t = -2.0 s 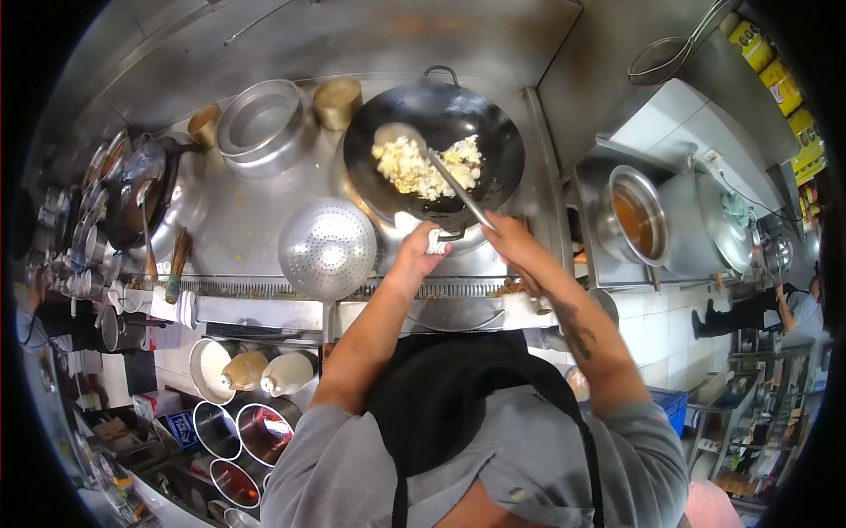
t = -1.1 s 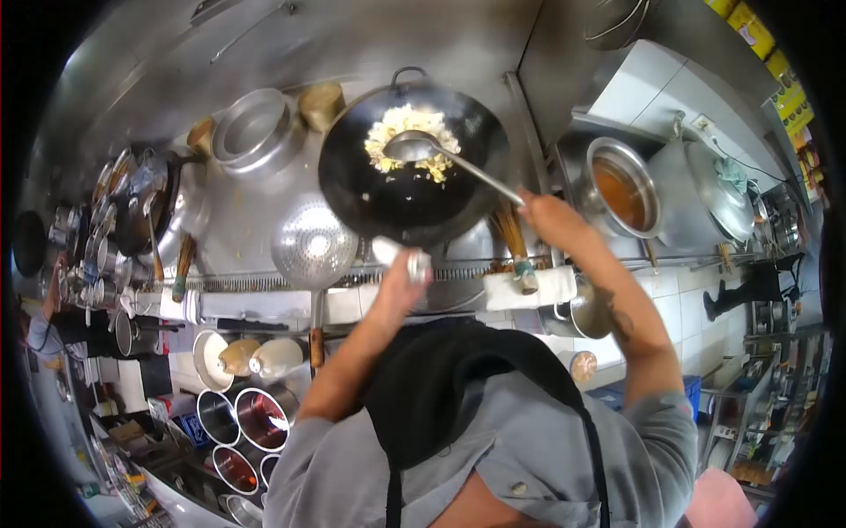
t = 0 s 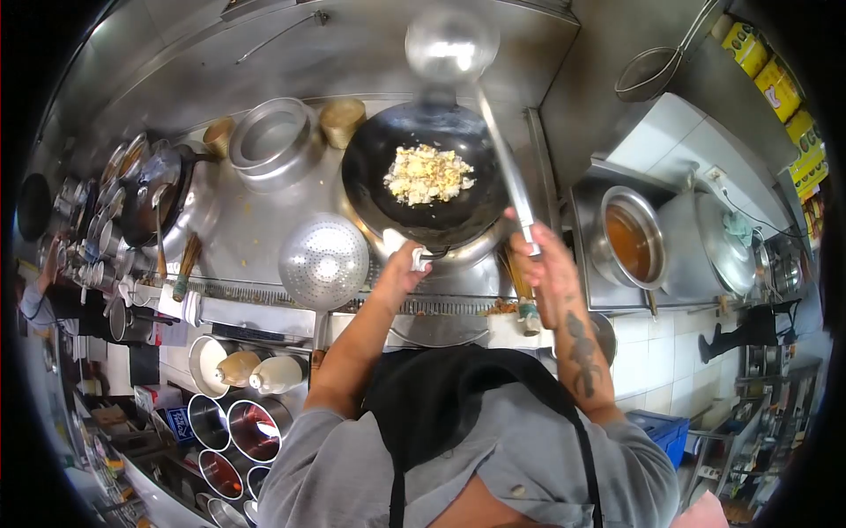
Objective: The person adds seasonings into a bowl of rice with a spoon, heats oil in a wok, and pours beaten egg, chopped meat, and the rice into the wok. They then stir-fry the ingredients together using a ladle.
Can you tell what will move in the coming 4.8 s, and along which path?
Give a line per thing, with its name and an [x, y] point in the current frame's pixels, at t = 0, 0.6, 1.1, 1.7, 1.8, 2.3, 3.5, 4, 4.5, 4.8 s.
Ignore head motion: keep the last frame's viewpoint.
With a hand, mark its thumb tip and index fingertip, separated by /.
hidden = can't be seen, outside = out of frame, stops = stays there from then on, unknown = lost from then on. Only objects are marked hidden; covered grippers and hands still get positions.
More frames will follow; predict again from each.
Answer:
black wok: [428, 176] [426, 173] [426, 175] [435, 224] [436, 214] [438, 217] [428, 176] [428, 175] [429, 186] [435, 200]
steel ladle with wooden handle: [502, 152] [468, 202] [449, 221] [502, 273] [501, 249] [506, 258] [460, 193] [494, 181] [491, 222] [494, 249]
white cloth: [407, 249] [409, 251] [407, 249] [424, 301] [422, 276] [419, 286] [409, 252] [410, 252] [420, 263] [418, 271]
left hand: [419, 243]/[419, 245] [419, 242]/[420, 245] [420, 243]/[421, 244] [439, 278]/[443, 279] [434, 266]/[437, 267] [432, 269]/[437, 270] [421, 243]/[423, 245] [420, 243]/[422, 245] [430, 257]/[434, 259] [429, 261]/[435, 262]
right hand: [533, 231]/[511, 218] [490, 229]/[483, 232] [487, 263]/[485, 263] [572, 308]/[562, 285] [563, 289]/[556, 270] [575, 295]/[567, 276] [496, 240]/[480, 245] [491, 213]/[493, 220] [531, 269]/[532, 253] [552, 291]/[546, 267]

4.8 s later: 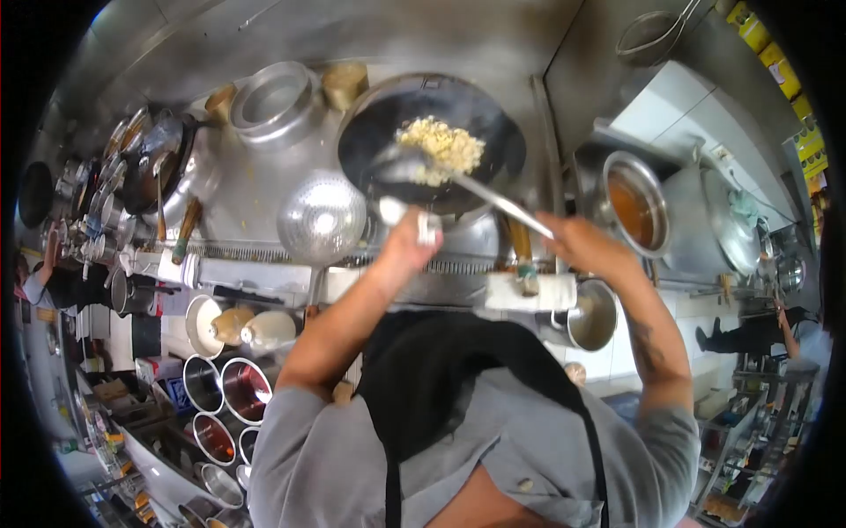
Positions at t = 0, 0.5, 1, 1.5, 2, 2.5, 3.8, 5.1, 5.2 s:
black wok: [431, 149] [434, 172] [434, 153] [427, 132] [423, 131] [423, 130] [435, 150] [424, 128] [423, 129]
steel ladle with wooden handle: [489, 195] [502, 162] [499, 162] [523, 103] [458, 147] [467, 146] [510, 188] [459, 148] [458, 169]
white cloth: [412, 220] [413, 266] [411, 247] [403, 202] [405, 203] [404, 203] [406, 220] [404, 201] [405, 202]
left hand: [424, 210]/[430, 212] [421, 247]/[426, 250] [420, 243]/[425, 245] [414, 196]/[417, 198] [415, 196]/[417, 198] [417, 195]/[418, 198] [421, 214]/[426, 216] [414, 194]/[417, 198] [415, 196]/[418, 199]
right hand: [549, 240]/[543, 216] [555, 218]/[555, 196] [544, 218]/[549, 205] [550, 174]/[525, 160] [491, 192]/[479, 194] [474, 180]/[478, 183] [573, 237]/[567, 211] [490, 194]/[477, 195] [486, 197]/[478, 198]

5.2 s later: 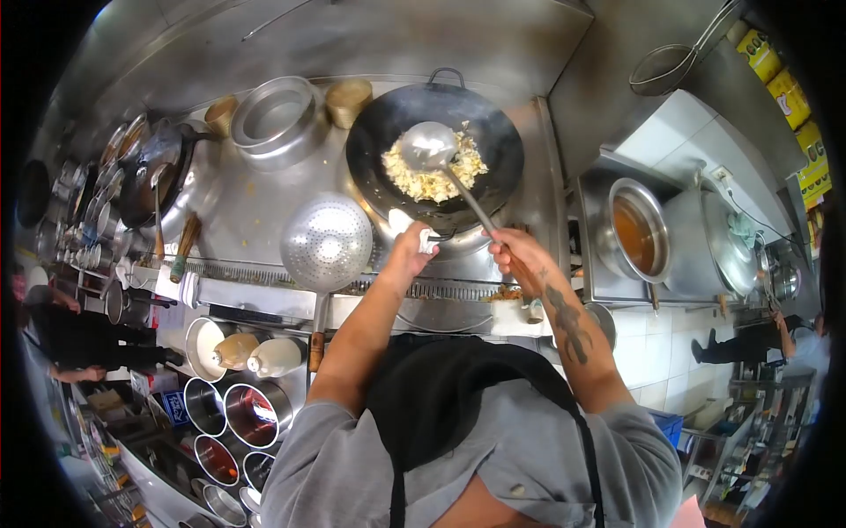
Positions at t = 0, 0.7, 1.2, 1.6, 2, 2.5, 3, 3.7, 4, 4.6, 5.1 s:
black wok: [434, 156] [437, 164] [453, 208] [462, 190] [455, 181] [442, 158] [434, 158] [434, 158] [444, 209] [453, 213] [446, 186]
steel ladle with wooden handle: [471, 201] [506, 216] [516, 247] [523, 203] [510, 200] [560, 133] [471, 177] [470, 208] [510, 207] [516, 193] [506, 204]
white cloth: [414, 231] [415, 233] [431, 276] [423, 254] [423, 264] [408, 230] [410, 231] [411, 230] [430, 286] [418, 312] [420, 264]
left hand: [424, 225]/[427, 228] [429, 228]/[430, 229] [443, 252]/[450, 252] [438, 249]/[441, 249] [432, 260]/[437, 261] [419, 225]/[421, 227] [422, 223]/[422, 226] [423, 223]/[423, 225] [442, 262]/[448, 262] [434, 289]/[436, 289] [429, 260]/[433, 262]
right hand: [499, 230]/[490, 230] [548, 262]/[545, 242] [579, 285]/[571, 260] [578, 259]/[575, 232] [557, 253]/[557, 234] [575, 215]/[552, 198] [501, 229]/[492, 233] [514, 253]/[513, 239] [555, 254]/[555, 234] [563, 246]/[565, 229] [553, 255]/[553, 234]

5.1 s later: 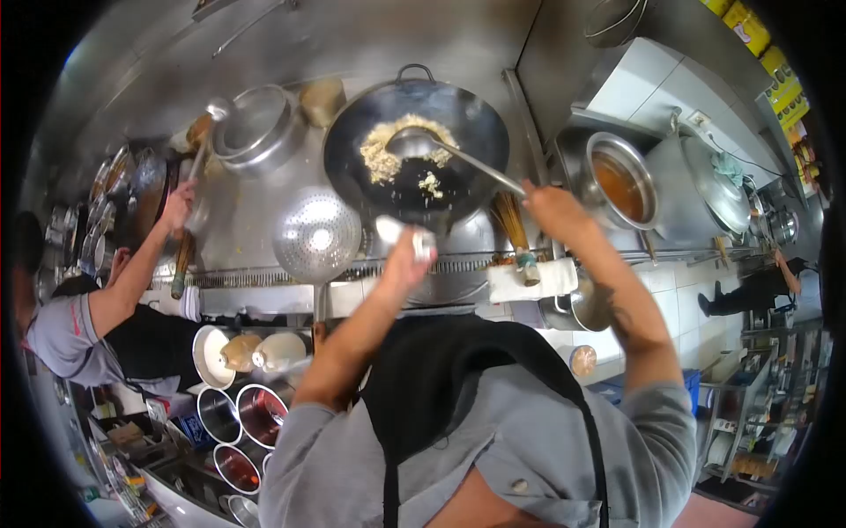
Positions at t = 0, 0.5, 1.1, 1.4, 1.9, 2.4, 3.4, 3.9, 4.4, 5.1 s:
black wok: [416, 153] [403, 133] [399, 132] [402, 134] [398, 167] [419, 151] [409, 137] stops
steel ladle with wooden handle: [480, 165] [473, 99] [437, 157] [450, 148] [471, 167] [483, 158] [478, 140] [455, 67] [426, 73] [434, 62]
white cloth: [407, 238] [392, 207] [394, 208] [394, 207] [403, 250] [411, 245] [392, 209] [352, 273] [361, 280] [355, 285]
left hand: [415, 232]/[420, 234] [405, 199]/[409, 200] [409, 200]/[412, 201] [409, 198]/[411, 199] [415, 226]/[420, 226] [420, 241]/[422, 241] [402, 202]/[406, 204] [368, 279]/[351, 271] [351, 282]/[322, 262] [340, 485]/[214, 157]
right hand: [534, 207]/[531, 187] [496, 164]/[479, 163] [458, 193]/[461, 194] [460, 181]/[466, 167] [526, 214]/[522, 190] [539, 204]/[535, 182] [524, 197]/[516, 182] [471, 16]/[477, 25] [422, 6]/[431, 13] [429, 1]/[437, 10]

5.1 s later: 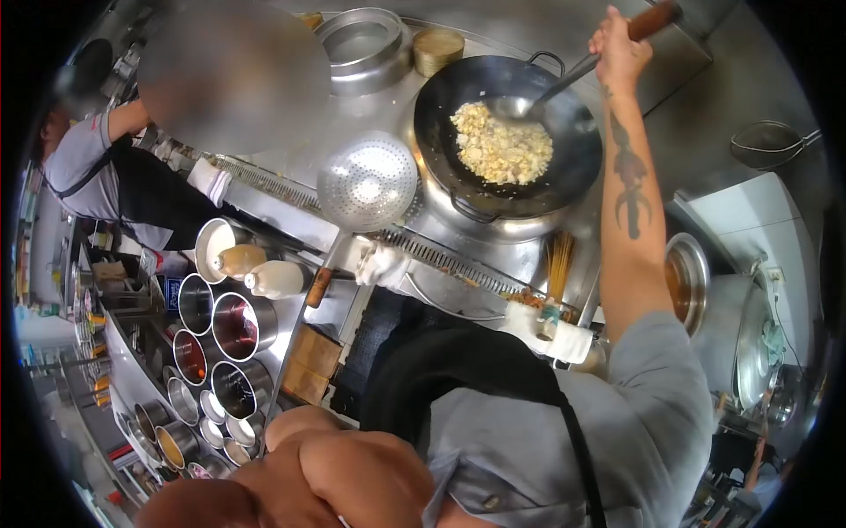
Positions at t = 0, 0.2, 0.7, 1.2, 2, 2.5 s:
steel ladle with wooden handle: [572, 77] [558, 87] [534, 102] [547, 114] [597, 131] [581, 91]
right hand: [598, 10]/[602, 24] [582, 8]/[588, 22] [536, 36]/[551, 55] [549, 52]/[562, 72] [653, 88]/[650, 101] [616, 33]/[614, 43]

